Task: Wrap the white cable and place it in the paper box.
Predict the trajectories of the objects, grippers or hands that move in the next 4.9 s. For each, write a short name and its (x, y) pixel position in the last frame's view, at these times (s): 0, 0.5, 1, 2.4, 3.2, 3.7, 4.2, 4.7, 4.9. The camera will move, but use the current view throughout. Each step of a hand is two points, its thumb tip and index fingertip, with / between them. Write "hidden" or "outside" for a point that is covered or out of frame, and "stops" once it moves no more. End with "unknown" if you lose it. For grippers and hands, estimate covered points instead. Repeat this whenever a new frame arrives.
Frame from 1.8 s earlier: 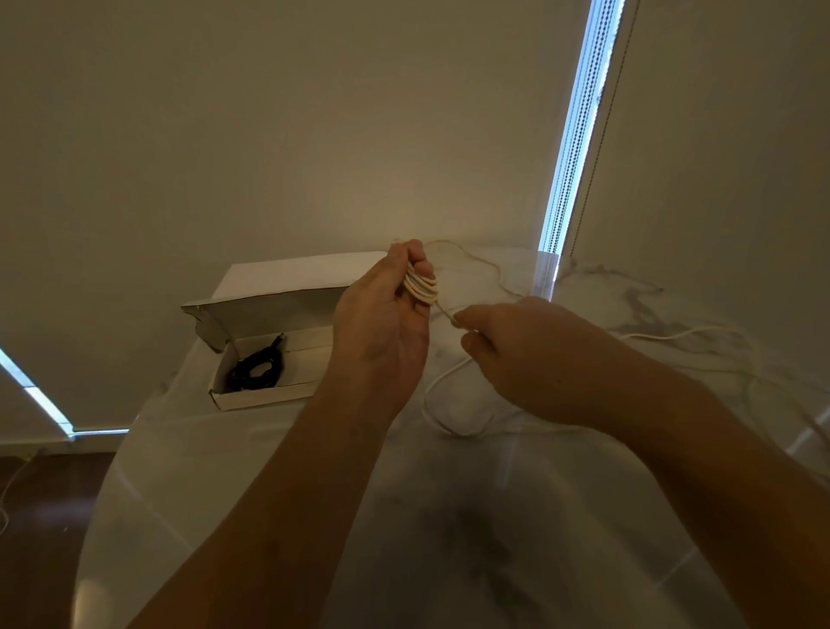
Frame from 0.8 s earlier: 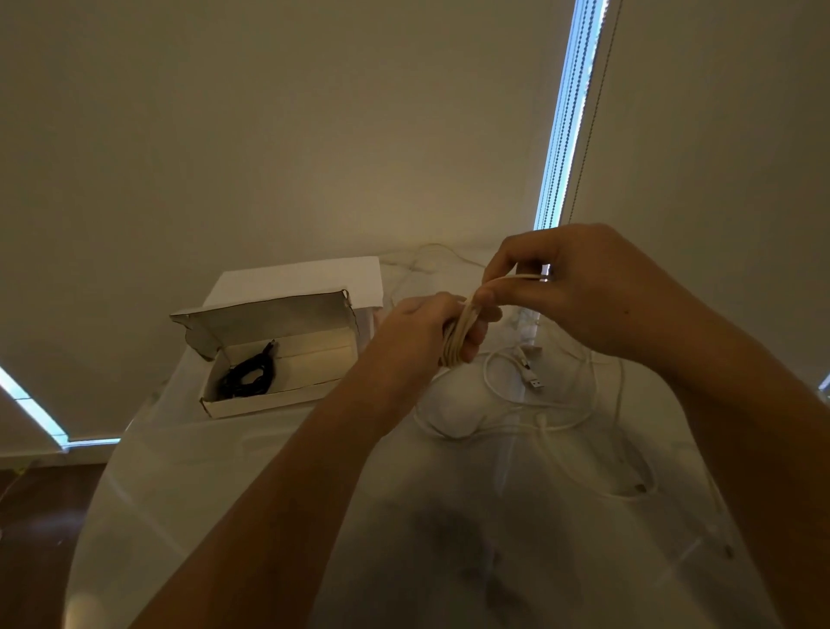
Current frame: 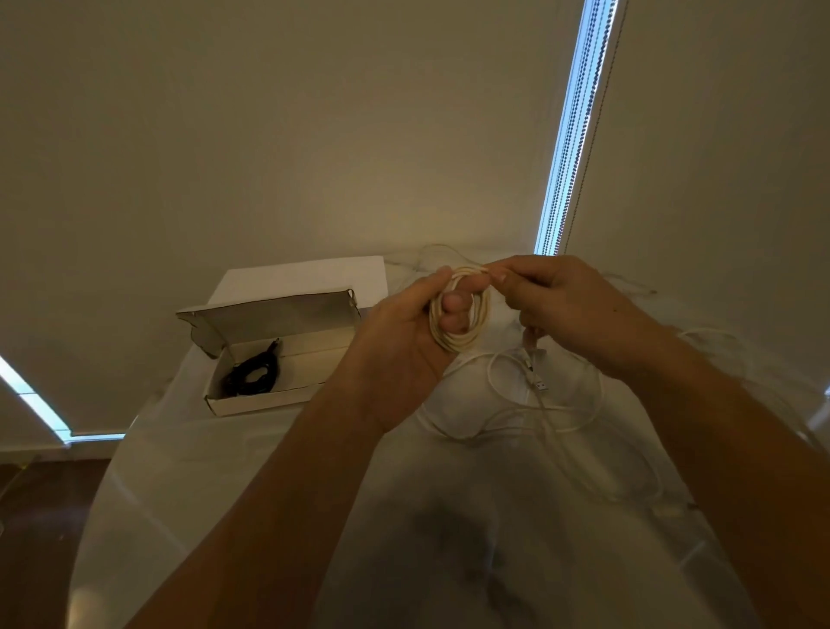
cream-white thin cable: (459, 309) (416, 289) (410, 292) (453, 297) (470, 306) (483, 306) (480, 304) stops
left hand: (447, 274)/(488, 289) (391, 261)/(432, 258) (394, 271)/(414, 268) (455, 290)/(480, 288) (458, 291)/(489, 291) (460, 289)/(498, 294) (458, 283)/(488, 304) (454, 278)/(470, 289) (455, 272)/(472, 290)
right hand: (496, 267)/(474, 271) (472, 303)/(457, 314) (438, 343)/(431, 349) (533, 264)/(518, 267) (550, 241)/(551, 241) (487, 284)/(472, 280) (498, 277)/(484, 273) stops

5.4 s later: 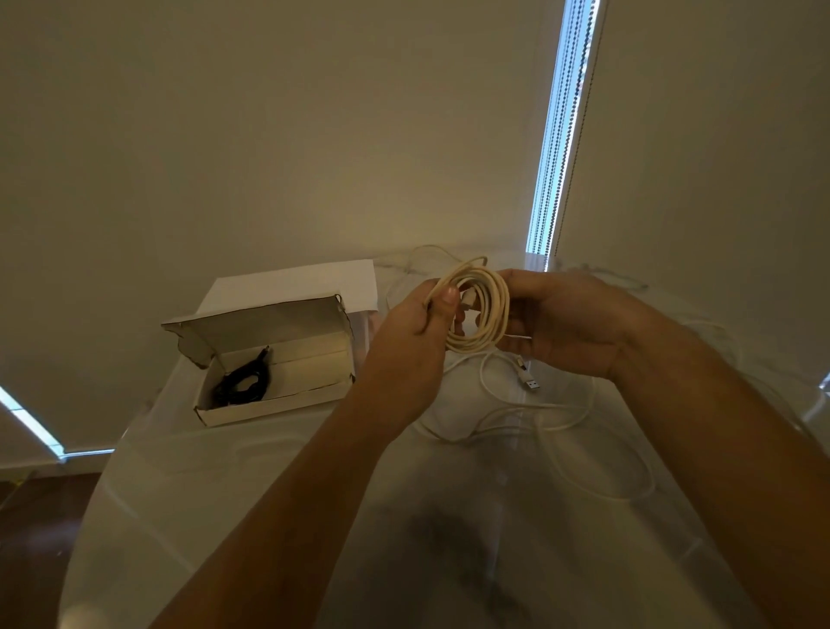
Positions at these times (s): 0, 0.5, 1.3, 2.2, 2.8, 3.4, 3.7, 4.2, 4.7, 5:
cream-white thin cable: (475, 307) (468, 316) (456, 308) (436, 304) (433, 291) (416, 285) (424, 283) (438, 288) stops
left hand: (451, 282)/(470, 290) (451, 285)/(467, 308) (440, 283)/(453, 305) (416, 281)/(430, 296) (412, 269)/(430, 278) (390, 268)/(413, 285) (396, 266)/(420, 279) (410, 271)/(431, 272) (408, 274)/(417, 253) (413, 276)/(418, 256)
right hand: (483, 284)/(465, 292) (451, 306)/(447, 292) (483, 255)/(492, 255) (551, 224)/(561, 223) (579, 204)/(559, 201) (532, 271)/(529, 268) (487, 293)/(480, 290) (459, 288)/(441, 291) (430, 299)/(419, 319) (431, 325)/(420, 319)

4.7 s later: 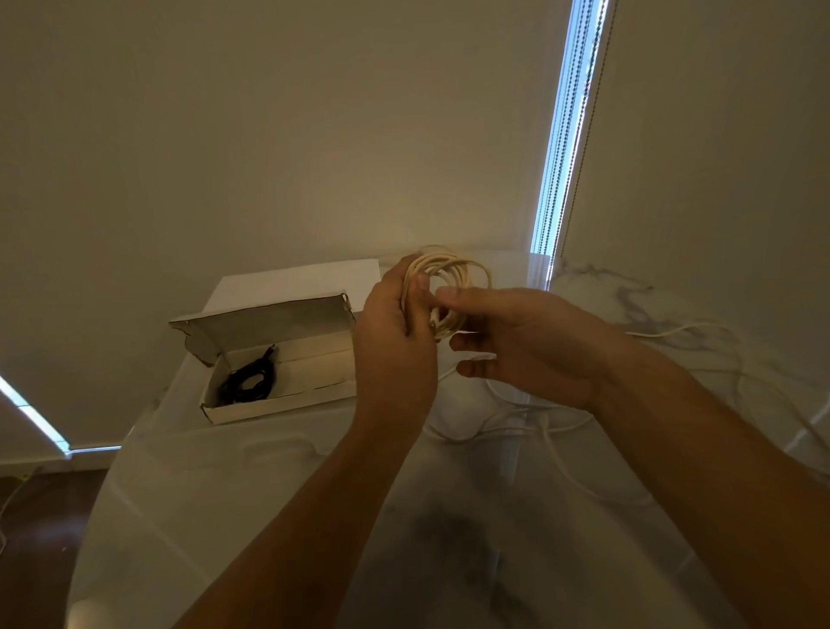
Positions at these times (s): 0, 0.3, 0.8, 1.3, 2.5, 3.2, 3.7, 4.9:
cream-white thin cable: (440, 285) (444, 283) (421, 288) (422, 293) (449, 292) (467, 279) (463, 289) (299, 358)
left hand: (415, 274)/(424, 253) (419, 275)/(425, 255) (397, 272)/(388, 251) (401, 276)/(395, 257) (427, 276)/(426, 254) (430, 287)/(431, 261) (425, 292)/(420, 275) (277, 350)/(277, 357)
right hand: (437, 299)/(425, 319) (437, 325)/(426, 319) (447, 348)/(449, 321) (434, 358)/(441, 325) (454, 289)/(449, 305) (481, 265)/(477, 276) (487, 280)/(476, 269) (327, 353)/(336, 348)

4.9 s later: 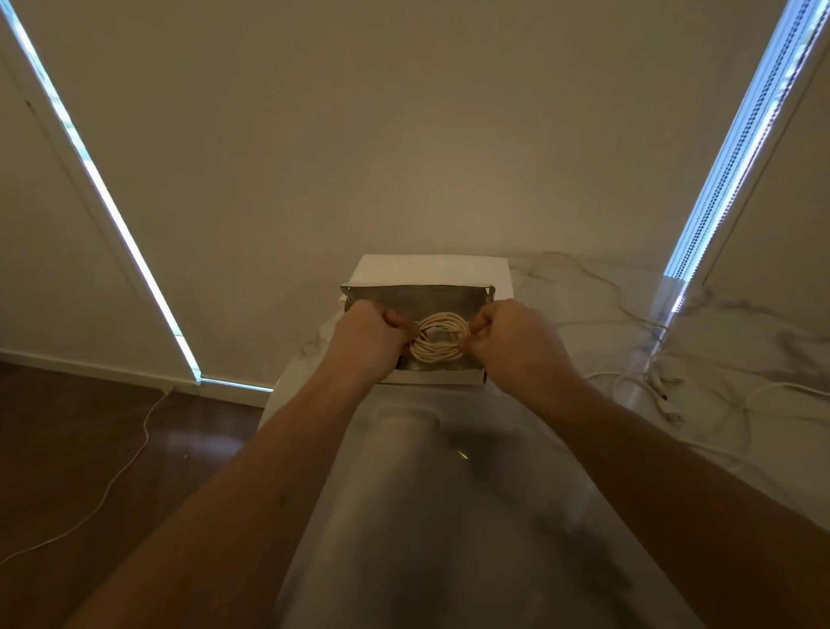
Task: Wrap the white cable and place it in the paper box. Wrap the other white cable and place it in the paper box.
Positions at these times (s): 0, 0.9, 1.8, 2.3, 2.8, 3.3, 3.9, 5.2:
cream-white thin cable: (440, 338) (440, 350) (470, 354) stops
white USB cable: (629, 383) (629, 383) (639, 402) (680, 397) (653, 357) (665, 351) (633, 321) (624, 328)
left hand: (416, 327)/(416, 334) (402, 341)/(408, 339) (635, 363)/(622, 369) (624, 361)/(624, 372) (613, 322)/(634, 338) (648, 349)/(665, 382) (618, 322)/(657, 312) (599, 315)/(603, 287)
right hand: (463, 339)/(470, 336) (468, 343)/(469, 336) (659, 395)/(689, 409) (693, 363)/(710, 378) (635, 364)/(659, 365) (659, 352)/(642, 330) (669, 334)/(655, 356) (672, 338)/(647, 335)

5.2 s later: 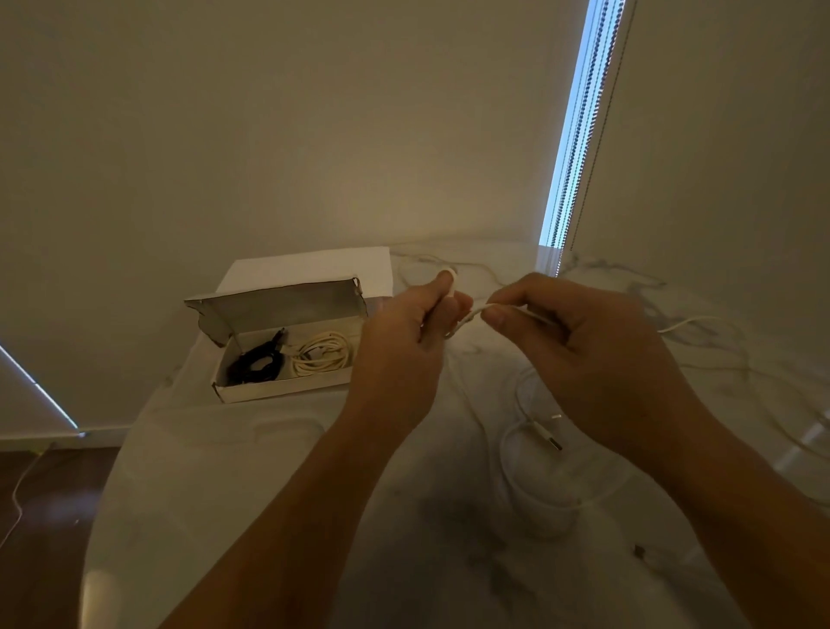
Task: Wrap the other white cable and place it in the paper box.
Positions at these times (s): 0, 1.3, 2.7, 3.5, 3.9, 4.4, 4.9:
white USB cable: (456, 305) (468, 293) (510, 321) (438, 286) (409, 286) (429, 303) (492, 331)
left hand: (450, 293)/(453, 265) (444, 286)/(470, 274) (478, 324)/(520, 327) (423, 282)/(453, 269) (393, 278)/(413, 266) (423, 288)/(443, 287) (468, 326)/(519, 332)
right hand: (492, 308)/(480, 308) (494, 316)/(484, 277) (541, 280)/(519, 290) (488, 325)/(472, 298) (447, 371)/(432, 350) (447, 370)/(465, 386) (518, 295)/(521, 296)

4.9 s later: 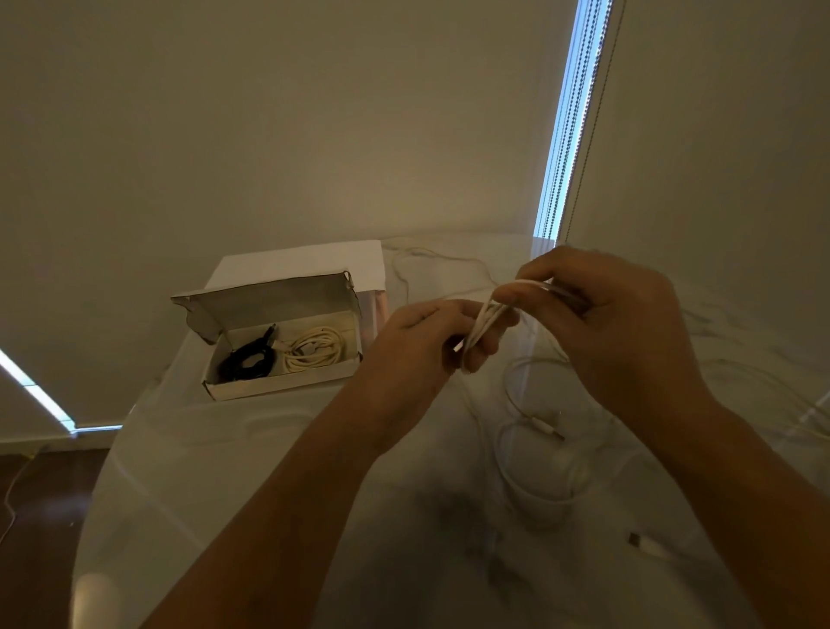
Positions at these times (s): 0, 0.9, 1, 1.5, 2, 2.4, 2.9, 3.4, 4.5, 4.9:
white USB cable: (484, 322) (421, 282) (417, 282) (428, 300) (488, 318) (486, 321) (463, 299) (409, 277) (488, 329) (467, 308)
left hand: (460, 318)/(511, 322) (400, 272)/(429, 264) (395, 272)/(418, 263) (420, 288)/(440, 275) (469, 307)/(513, 308) (466, 318)/(510, 313) (438, 279)/(473, 279) (385, 268)/(406, 259) (481, 305)/(521, 321) (453, 299)/(483, 303)
right hand: (509, 284)/(513, 286) (466, 334)/(453, 311) (460, 341)/(451, 324) (440, 358)/(432, 365) (520, 285)/(513, 281) (526, 278)/(510, 270) (498, 308)/(484, 290) (445, 356)/(428, 340) (517, 288)/(510, 295) (547, 284)/(528, 278)

